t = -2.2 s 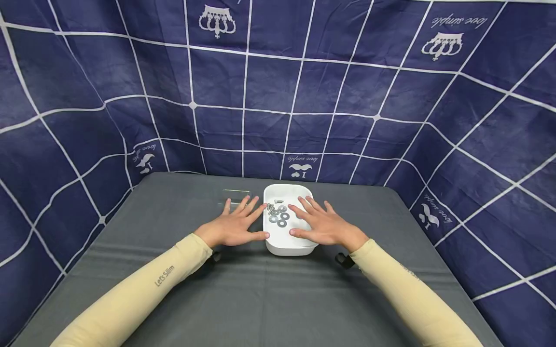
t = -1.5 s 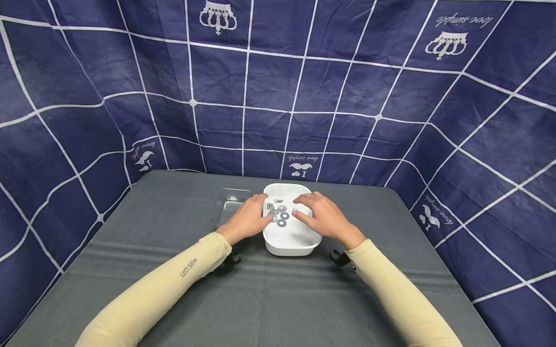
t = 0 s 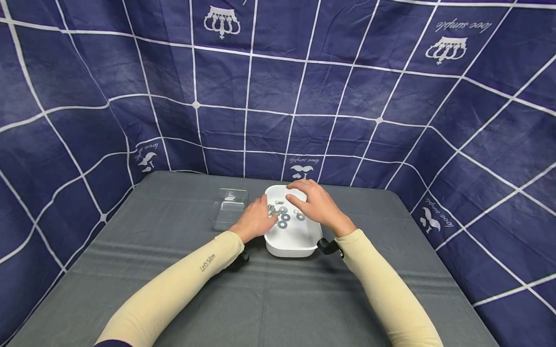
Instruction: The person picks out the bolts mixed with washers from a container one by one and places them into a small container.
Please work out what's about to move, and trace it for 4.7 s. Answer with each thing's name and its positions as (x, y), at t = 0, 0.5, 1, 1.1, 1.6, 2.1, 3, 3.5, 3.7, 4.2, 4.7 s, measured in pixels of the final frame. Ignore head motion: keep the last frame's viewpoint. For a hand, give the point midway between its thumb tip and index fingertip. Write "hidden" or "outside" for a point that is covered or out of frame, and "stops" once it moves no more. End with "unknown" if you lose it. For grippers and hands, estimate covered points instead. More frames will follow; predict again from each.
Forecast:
right hand: (283, 193) (284, 181) (280, 175) (279, 176) (278, 183) (277, 195) (280, 208) stops

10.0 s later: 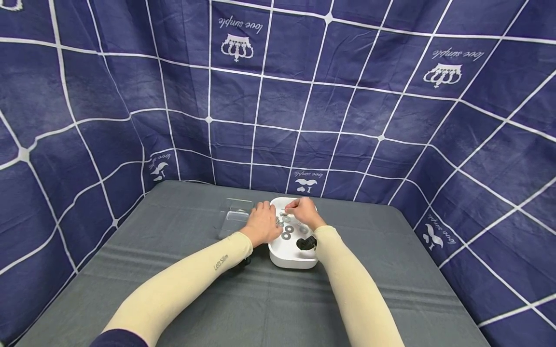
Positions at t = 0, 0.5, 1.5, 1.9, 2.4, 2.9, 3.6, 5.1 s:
small silver bolt: (282, 210) (281, 206) (265, 202) (257, 201) (251, 201) (247, 201) (241, 202) (233, 204)
left hand: (272, 221) (270, 218) (242, 212) (232, 210) (222, 208) stops
right hand: (282, 212) (281, 208) (264, 204) (257, 203) (250, 203) (246, 202) (239, 204) (231, 206)

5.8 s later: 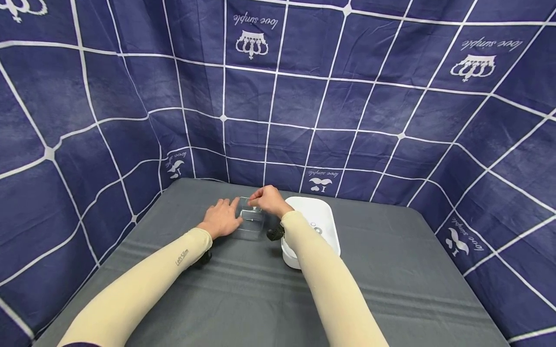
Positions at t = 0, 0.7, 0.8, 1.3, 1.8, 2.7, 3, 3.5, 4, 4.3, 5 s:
left hand: (235, 209) (235, 209) (234, 209) (234, 209) (234, 209) (234, 208) (237, 206) (257, 206) (277, 211) (284, 212) (285, 214)
right hand: (244, 205) (256, 202) (258, 202) (269, 203) (280, 204) (290, 206) (294, 209) stops

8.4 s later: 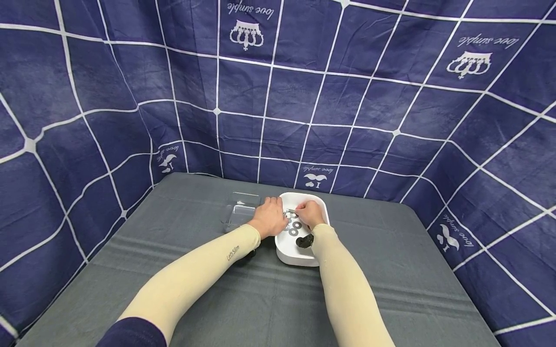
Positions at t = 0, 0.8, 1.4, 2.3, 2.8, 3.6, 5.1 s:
small silver bolt: (292, 210) (291, 206) (290, 202) (291, 197) (287, 194) (282, 193) (267, 191)
left hand: (278, 211) (278, 211) (279, 213) (279, 213) (277, 212) (262, 204) (228, 200)
right hand: (294, 215) (292, 210) (292, 205) (294, 199) (290, 196) (285, 196) (269, 193)

